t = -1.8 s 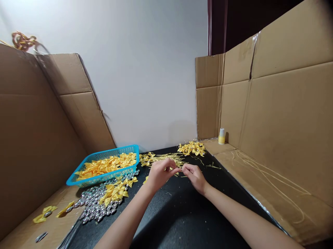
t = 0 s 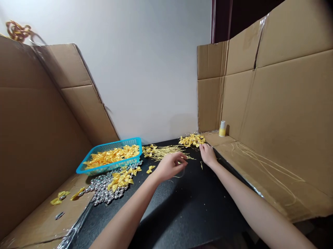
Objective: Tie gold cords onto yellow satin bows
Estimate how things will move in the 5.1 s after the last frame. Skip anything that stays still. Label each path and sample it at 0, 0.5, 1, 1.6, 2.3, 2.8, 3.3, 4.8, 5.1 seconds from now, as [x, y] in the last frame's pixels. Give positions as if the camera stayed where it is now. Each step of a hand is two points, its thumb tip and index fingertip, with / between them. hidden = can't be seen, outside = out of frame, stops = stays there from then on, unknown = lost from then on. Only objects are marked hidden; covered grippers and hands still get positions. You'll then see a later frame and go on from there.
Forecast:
yellow satin bow: [150, 169] [150, 169] [150, 169] [150, 169] [150, 169] [148, 172] [147, 174] [155, 169] [163, 173]
pink thread snips: [194, 154] [196, 154] [202, 158] stops
left hand: [184, 165]/[187, 161] [141, 176]/[141, 172] [148, 173]/[148, 172] [146, 175]/[148, 175] [154, 182]/[154, 179] [154, 184]/[155, 179] [155, 183]/[155, 181] [155, 166]/[154, 164] [165, 176]/[163, 167]
right hand: [196, 149]/[198, 146] [196, 155]/[198, 152] [176, 166]/[177, 165] [156, 179]/[155, 173] stops

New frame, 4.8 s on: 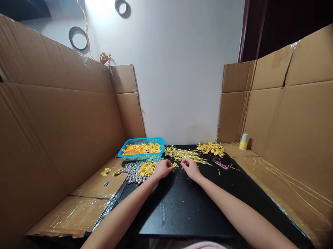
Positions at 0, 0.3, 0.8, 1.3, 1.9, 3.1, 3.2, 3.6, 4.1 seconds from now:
yellow satin bow: [175, 165] [185, 168] [191, 199] [190, 196] [191, 197] [196, 204] [196, 203] [195, 203] [193, 201]
gold cord: hidden [193, 174] [207, 190] [206, 192] [208, 196] stops
left hand: [175, 163]/[174, 162] [187, 170]/[184, 164] [196, 202]/[194, 201] [190, 196]/[194, 200] [193, 198]/[189, 202] [194, 214]/[199, 219] [194, 213]/[200, 218] [194, 212]/[195, 206] [191, 202]/[188, 197]
right hand: [178, 162]/[179, 159] [187, 162]/[187, 164] [200, 200]/[197, 204] [205, 199]/[208, 202] [203, 209]/[206, 219] [207, 200]/[213, 211] [207, 201]/[213, 212] [206, 208]/[212, 218] [201, 217]/[207, 225]

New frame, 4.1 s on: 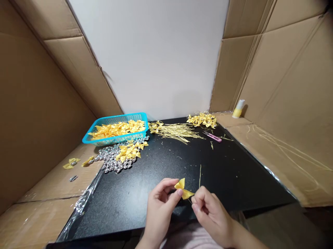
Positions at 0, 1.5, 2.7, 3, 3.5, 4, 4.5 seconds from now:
yellow satin bow: [183, 189] [186, 190] [188, 200] [188, 199] [189, 196] stops
left hand: [182, 189]/[177, 182] [182, 194]/[181, 198] [185, 211]/[186, 214] [188, 208]/[186, 203] [183, 205]/[187, 205] [183, 202]/[185, 202] [182, 203]/[186, 202]
right hand: [194, 204]/[200, 212] [194, 198]/[200, 205] [195, 206]/[203, 213] [196, 206]/[200, 217] [197, 206]/[203, 216] stops

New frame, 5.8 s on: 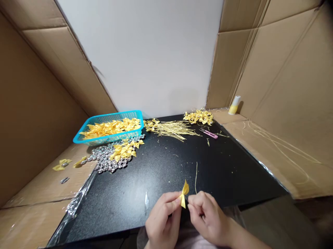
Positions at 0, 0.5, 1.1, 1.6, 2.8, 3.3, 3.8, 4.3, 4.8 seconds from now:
yellow satin bow: [184, 194] [187, 199] [186, 202] [181, 192] [178, 193] [178, 193] [178, 194] [180, 194] [182, 194]
gold cord: [196, 181] [196, 181] [196, 179] [196, 171] stops
left hand: [178, 204]/[184, 203] [183, 209]/[190, 210] [185, 204]/[183, 190] [181, 193]/[181, 185] [179, 198]/[178, 187] [180, 199]/[179, 188] [180, 199]/[179, 188] [181, 200]/[181, 189] [183, 199]/[184, 188]
right hand: [194, 205]/[199, 217] [195, 203]/[198, 215] [191, 204]/[192, 211] [184, 191]/[184, 197] [187, 190]/[188, 197] [187, 190]/[187, 197] [187, 189]/[188, 197] [188, 189]/[188, 197] [185, 190]/[185, 197]

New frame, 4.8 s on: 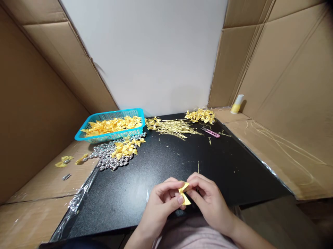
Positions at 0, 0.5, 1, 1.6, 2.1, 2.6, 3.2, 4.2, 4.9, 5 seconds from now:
yellow satin bow: [184, 193] [182, 192] [181, 194] [184, 194] [185, 190] [187, 181] [191, 201] [187, 164] [186, 165] [181, 162]
gold cord: [198, 169] [198, 169] [198, 169] [198, 169] [199, 167] [199, 176] [198, 183] [192, 140] [192, 144] [188, 143]
left hand: [185, 198]/[186, 186] [183, 197]/[182, 186] [183, 199]/[183, 187] [185, 198]/[185, 186] [185, 194]/[185, 185] [186, 191]/[188, 181] [190, 196]/[190, 183] [189, 168]/[189, 159] [185, 169]/[189, 162] [181, 166]/[186, 157]
right hand: [187, 188]/[187, 196] [186, 188]/[188, 196] [187, 188]/[189, 197] [185, 190]/[186, 197] [186, 187]/[185, 192] [186, 188]/[181, 189] [184, 195]/[182, 198] [203, 112]/[199, 110] [205, 116]/[202, 113] [201, 121]/[199, 117]

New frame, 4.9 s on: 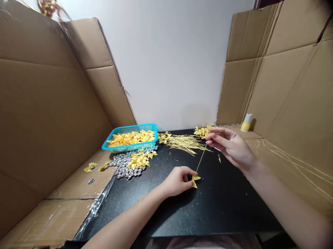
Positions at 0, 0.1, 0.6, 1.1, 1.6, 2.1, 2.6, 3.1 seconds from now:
yellow satin bow: [195, 181] [190, 176] [189, 179] stops
gold cord: [201, 159] [197, 158] [201, 167] [200, 170] stops
left hand: [194, 185]/[198, 177] [190, 181]/[195, 173] [118, 182]/[121, 176] [101, 181]/[104, 176] [111, 167]/[111, 164] [106, 165]/[106, 161] [95, 157]/[94, 153] [94, 157]/[93, 152]
right hand: [211, 135]/[209, 131] [208, 138]/[206, 135] [203, 146]/[202, 144] [197, 154]/[197, 151] [197, 155]/[195, 153] stops

